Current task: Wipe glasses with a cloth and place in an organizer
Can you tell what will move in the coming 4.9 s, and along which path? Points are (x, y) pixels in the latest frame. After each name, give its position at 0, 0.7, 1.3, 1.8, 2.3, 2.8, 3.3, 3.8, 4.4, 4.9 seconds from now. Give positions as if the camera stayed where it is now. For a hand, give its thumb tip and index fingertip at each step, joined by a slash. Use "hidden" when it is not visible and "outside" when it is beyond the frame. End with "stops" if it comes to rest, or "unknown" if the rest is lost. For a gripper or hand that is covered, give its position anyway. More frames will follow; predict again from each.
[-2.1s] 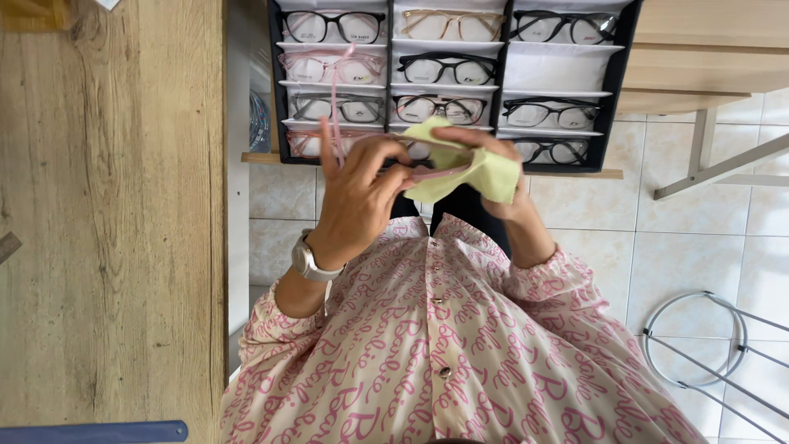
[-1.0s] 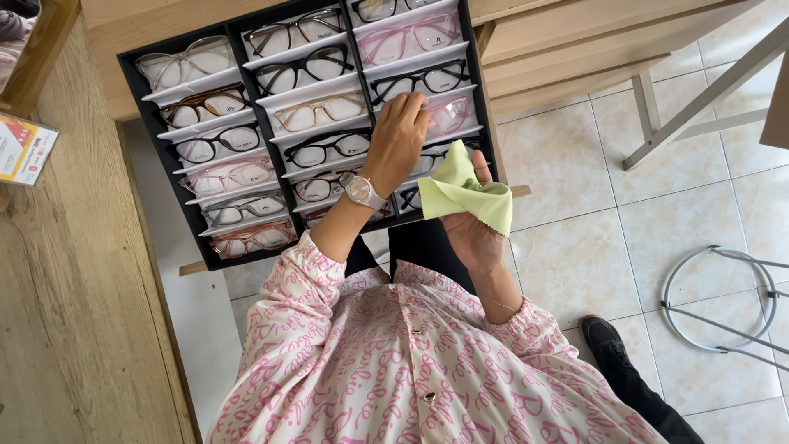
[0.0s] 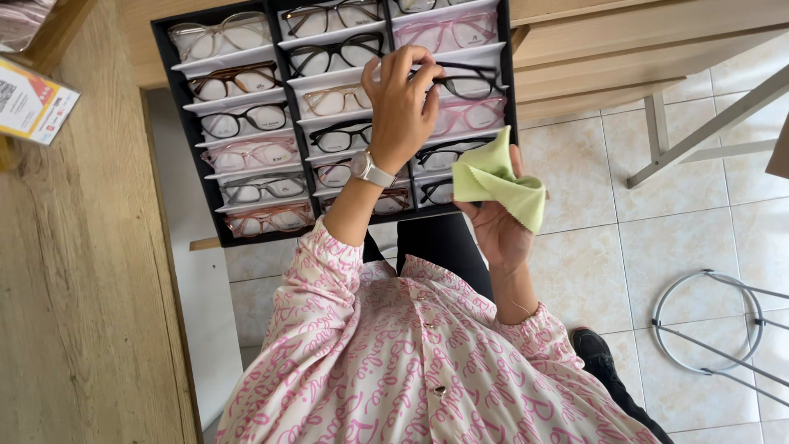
light green cleaning cloth: (499, 181) (392, 238) (411, 196) (373, 246) (329, 226) (330, 260) (367, 281) (400, 186) (394, 154) (349, 211)
black-framed glasses: (450, 80) (346, 236) (319, 268) (286, 240) (317, 200) (287, 233) (300, 248) (259, 256) (304, 250) (322, 217)
left hand: (431, 88)/(441, 78) (342, 234)/(342, 234) (324, 264)/(301, 237) (283, 236)/(214, 242) (338, 260)/(322, 217) (291, 235)/(225, 239) (307, 241)/(276, 226) (272, 243)/(256, 245) (319, 246)/(306, 241) (346, 230)/(328, 233)
right hand: (531, 188)/(513, 151) (375, 236)/(372, 215) (409, 194)/(405, 179) (386, 236)/(366, 244) (322, 227)/(300, 202) (340, 255)/(326, 244) (359, 266)/(357, 269) (410, 183)/(402, 167) (411, 148)/(406, 128) (330, 232)/(361, 142)

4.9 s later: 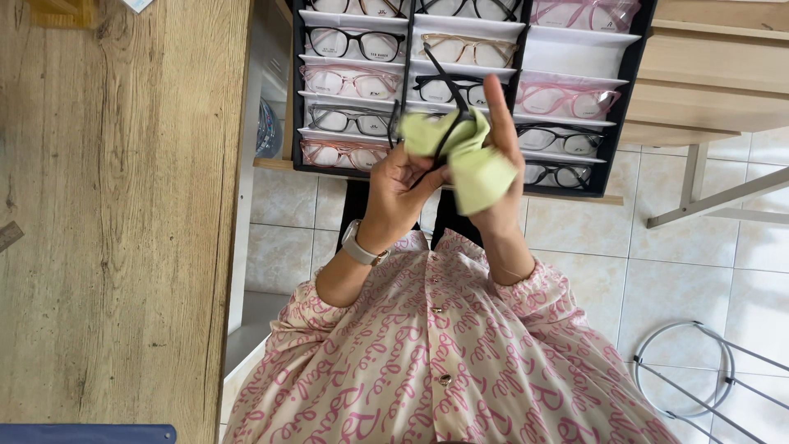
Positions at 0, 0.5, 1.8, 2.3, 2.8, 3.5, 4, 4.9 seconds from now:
light green cleaning cloth: (466, 154) (449, 166) (483, 156) (449, 176) (439, 186) (458, 149) (451, 163) (427, 194)
black-framed glasses: (434, 154) (443, 162) (420, 148) (419, 146) (412, 143) (430, 159) (436, 161) (396, 150)
left hand: (447, 175)/(428, 174) (428, 181)/(441, 202) (408, 166)/(441, 165) (432, 164)/(448, 146) (424, 164)/(436, 145) (416, 175)/(443, 180) (428, 181)/(432, 189) (398, 169)/(421, 158)
right hand: (447, 168)/(497, 87) (452, 165)/(504, 104) (504, 155)/(514, 115) (443, 164)/(459, 115) (435, 167)/(449, 131) (442, 171)/(474, 84) (433, 172)/(486, 64) (429, 184)/(435, 149)

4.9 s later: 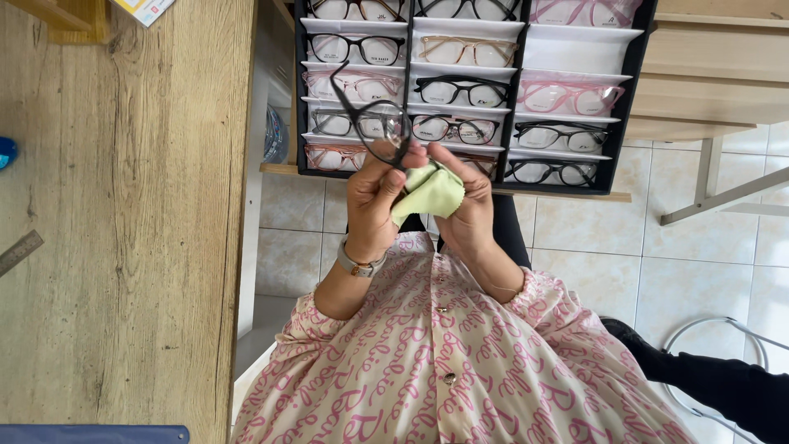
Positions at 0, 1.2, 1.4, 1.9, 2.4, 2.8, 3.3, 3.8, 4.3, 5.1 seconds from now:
light green cleaning cloth: (429, 194) (442, 196) (465, 186) (475, 190) (610, 160) (629, 154) (610, 148) (597, 144) (518, 172) (428, 211)
black-framed glasses: (397, 150) (436, 172) (438, 177) (447, 166) (551, 102) (574, 52) (578, 63) stops
translucent pink-purple glasses: (584, 10) (584, 10) (584, 10) (584, 10) (584, 10) (584, 10) (599, 3) (601, 11) (475, 142) (416, 214)
left hand: (398, 169)/(421, 158) (414, 183)/(422, 202) (434, 188)/(432, 194) (451, 183)/(442, 181) (538, 105)/(515, 111) (567, 64)/(556, 62) (615, 17)/(585, 8) (600, 2)/(596, 4) (481, 136)/(484, 141) (427, 208)/(373, 141)
right hand: (431, 184)/(436, 149) (424, 185)/(420, 147) (427, 188)/(459, 156) (477, 172)/(458, 155) (583, 156)/(610, 116) (631, 149)/(648, 113) (639, 148)/(633, 115) (622, 142)/(608, 111) (508, 157)/(498, 165) (430, 222)/(417, 181)

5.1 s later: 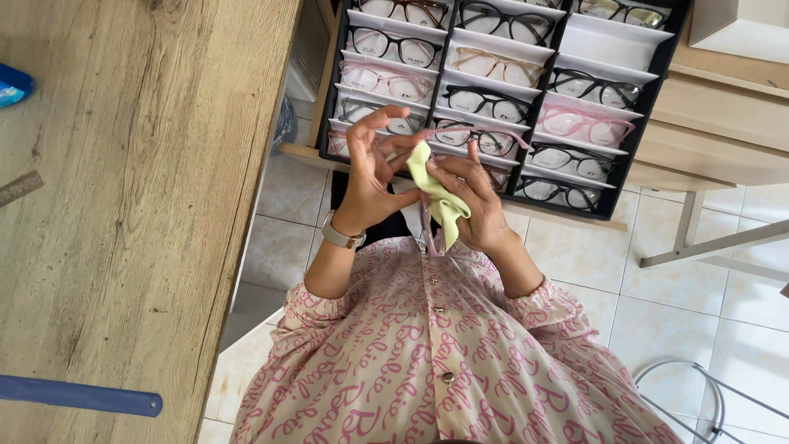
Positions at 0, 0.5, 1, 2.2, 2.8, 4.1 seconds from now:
light green cleaning cloth: (439, 195) (495, 170) (436, 176) (462, 110) (538, 90) (452, 139)
translucent pink-purple glasses: (427, 197) (448, 169) (444, 164) (427, 174) (364, 127) (411, 142)
left hand: (438, 192)/(388, 121) (448, 178)/(439, 173) (468, 188)/(402, 157) (436, 177)/(427, 147) (375, 137)/(400, 131) (425, 162)/(419, 177)
right hand: (441, 206)/(430, 165) (493, 172)/(480, 167) (442, 187)/(445, 171) (471, 108)/(453, 97) (530, 125)/(541, 107) (436, 146)/(460, 119)

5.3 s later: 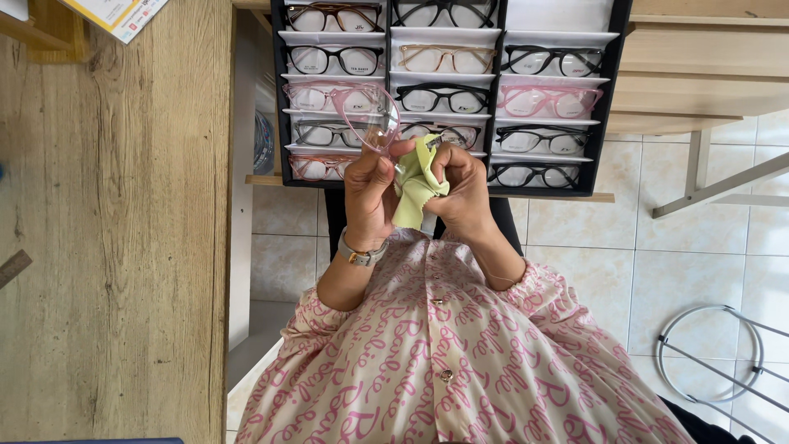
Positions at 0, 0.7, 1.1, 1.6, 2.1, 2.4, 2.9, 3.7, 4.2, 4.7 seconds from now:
light green cleaning cloth: (418, 183) (431, 172) (417, 196) (483, 152) (421, 173) (455, 164) (442, 186) (389, 147) (413, 211) (469, 135)
translucent pink-purple glasses: (385, 136) (381, 139) (367, 142) (379, 175) (401, 157) (419, 164) (410, 172) (407, 146) (376, 171) (341, 194)
left hand: (387, 161)/(408, 148) (386, 159)/(401, 138) (364, 159)/(372, 140) (358, 197)/(391, 199) (381, 183)/(400, 201) (423, 187)/(420, 192) (396, 163)/(403, 164) (405, 174)/(400, 179) (372, 165)/(327, 122) (354, 187)/(330, 162)
right hand: (407, 191)/(440, 182) (436, 173)/(450, 176) (414, 187)/(403, 183) (483, 153)/(469, 139) (422, 154)/(396, 149) (469, 144)/(441, 134) (459, 181)/(453, 170) (401, 143)/(399, 156) (430, 211)/(425, 197) (458, 146)/(442, 137)

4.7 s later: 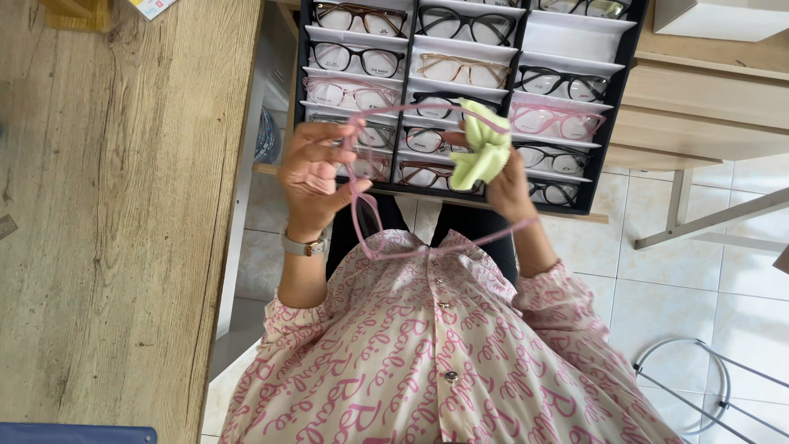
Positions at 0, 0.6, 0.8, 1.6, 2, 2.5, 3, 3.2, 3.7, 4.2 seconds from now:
light green cleaning cloth: (481, 146) (556, 110) (536, 150) (448, 186) (553, 151) (567, 167) (548, 171) (574, 172) (478, 183) (498, 160)
translucent pink-purple glasses: (357, 187) (375, 177) (402, 166) (424, 155) (494, 91) (574, 49) stops
dark glasses with pale arms: (582, 6) (582, 6) (582, 6) (582, 6) (582, 6) (582, 6) (583, 9) (593, 37) (443, 153) (409, 190)
left hand: (372, 181)/(351, 154) (387, 175)/(394, 162) (397, 167)/(413, 148) (436, 174)/(425, 165) (494, 99)/(477, 83) (568, 50)/(562, 42) (574, 11)/(579, 5) (587, 33)/(593, 27) (450, 161)/(452, 168) (412, 184)/(403, 171)
right hand: (469, 155)/(455, 145) (543, 122)/(572, 94) (498, 134)/(515, 104) (453, 199)/(427, 175) (539, 156)/(535, 146) (572, 175)/(567, 158) (546, 179)/(551, 172) (575, 174)/(575, 157) (474, 183)/(481, 193) (505, 186)/(478, 157)

